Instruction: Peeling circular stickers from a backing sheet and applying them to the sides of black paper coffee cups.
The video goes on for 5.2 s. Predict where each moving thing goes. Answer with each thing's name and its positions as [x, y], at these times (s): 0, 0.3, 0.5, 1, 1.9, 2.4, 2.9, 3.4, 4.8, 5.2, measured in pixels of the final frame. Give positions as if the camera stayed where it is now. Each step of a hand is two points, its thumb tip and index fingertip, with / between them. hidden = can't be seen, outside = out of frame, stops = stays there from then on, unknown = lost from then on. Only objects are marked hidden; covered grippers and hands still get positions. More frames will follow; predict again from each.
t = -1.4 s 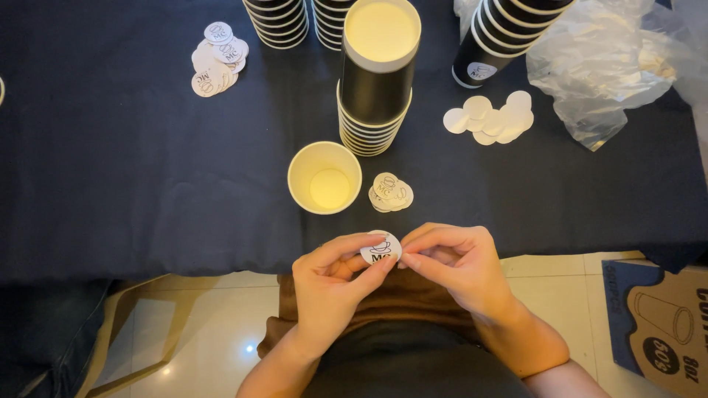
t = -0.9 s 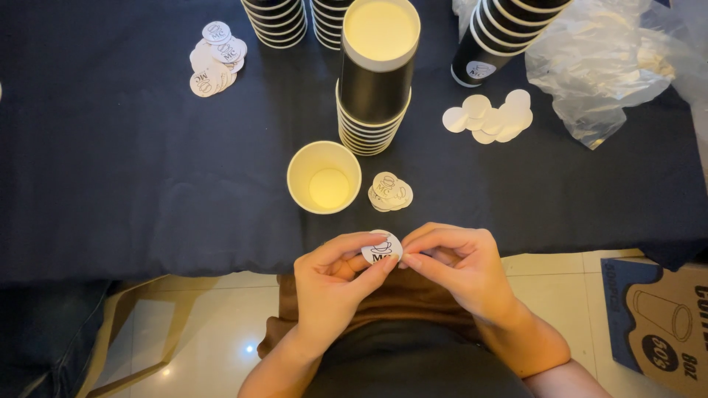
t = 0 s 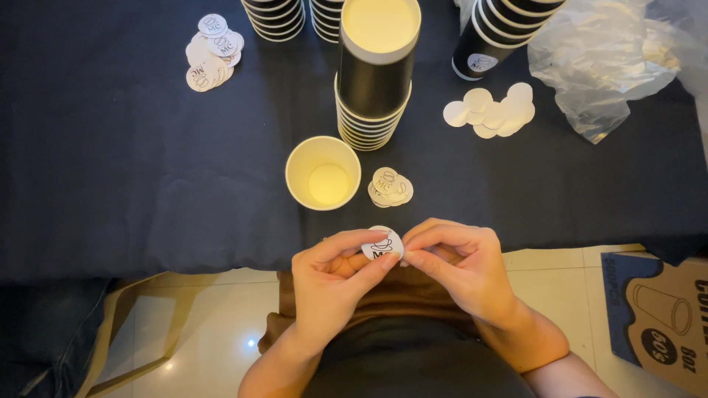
round white MC logo sticker: [383, 244] [383, 245] [384, 239] [405, 239] [337, 222] [392, 228] [424, 204] [424, 220] [426, 262] [412, 264]
black paper coffee cup: [324, 176] [324, 176] [324, 176] [324, 176] [324, 176] [324, 176] [323, 195] [344, 224] [361, 217] [341, 220]
round white sticker backing paper: hidden hidden hidden [410, 234] [476, 123] stops
left hand: [394, 262]/[385, 236] [396, 261]/[386, 236] [396, 257]/[388, 233] [401, 252]/[405, 239] [313, 233]/[318, 226] [386, 258]/[364, 242] [339, 218]/[310, 179] [325, 234]/[363, 193] [346, 237]/[347, 185] [370, 259]/[362, 192]
right hand: [407, 257]/[406, 259] [407, 256]/[406, 257] [409, 253]/[407, 253] [414, 246]/[411, 249] [506, 129]/[491, 130] [406, 226]/[408, 221] [430, 218]/[441, 198] [438, 224]/[445, 205] [436, 260]/[440, 222] [423, 260]/[426, 232]

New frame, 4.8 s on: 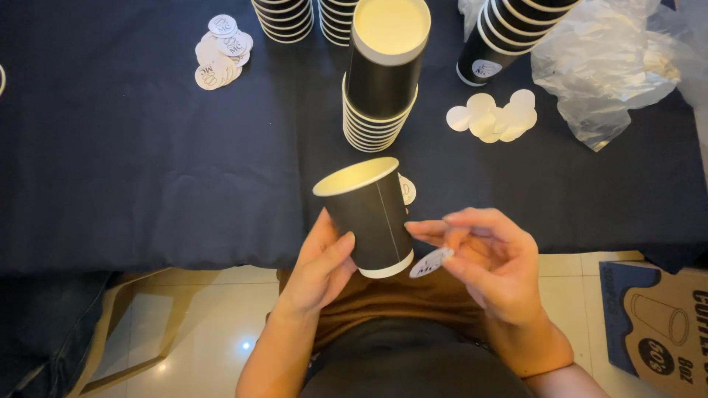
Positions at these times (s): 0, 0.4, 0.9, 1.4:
round white MC logo sticker: [431, 262] [418, 264] [434, 244] [392, 240]
black paper coffee cup: [367, 217] [349, 219] [373, 223] [374, 215]
left hand: [352, 236]/[353, 185] [377, 258]/[370, 192] [383, 249]/[374, 204] [353, 226]/[371, 185]
right hand: [441, 260]/[446, 223] [429, 260]/[432, 233] [444, 246]/[459, 233] [408, 242]/[432, 221]

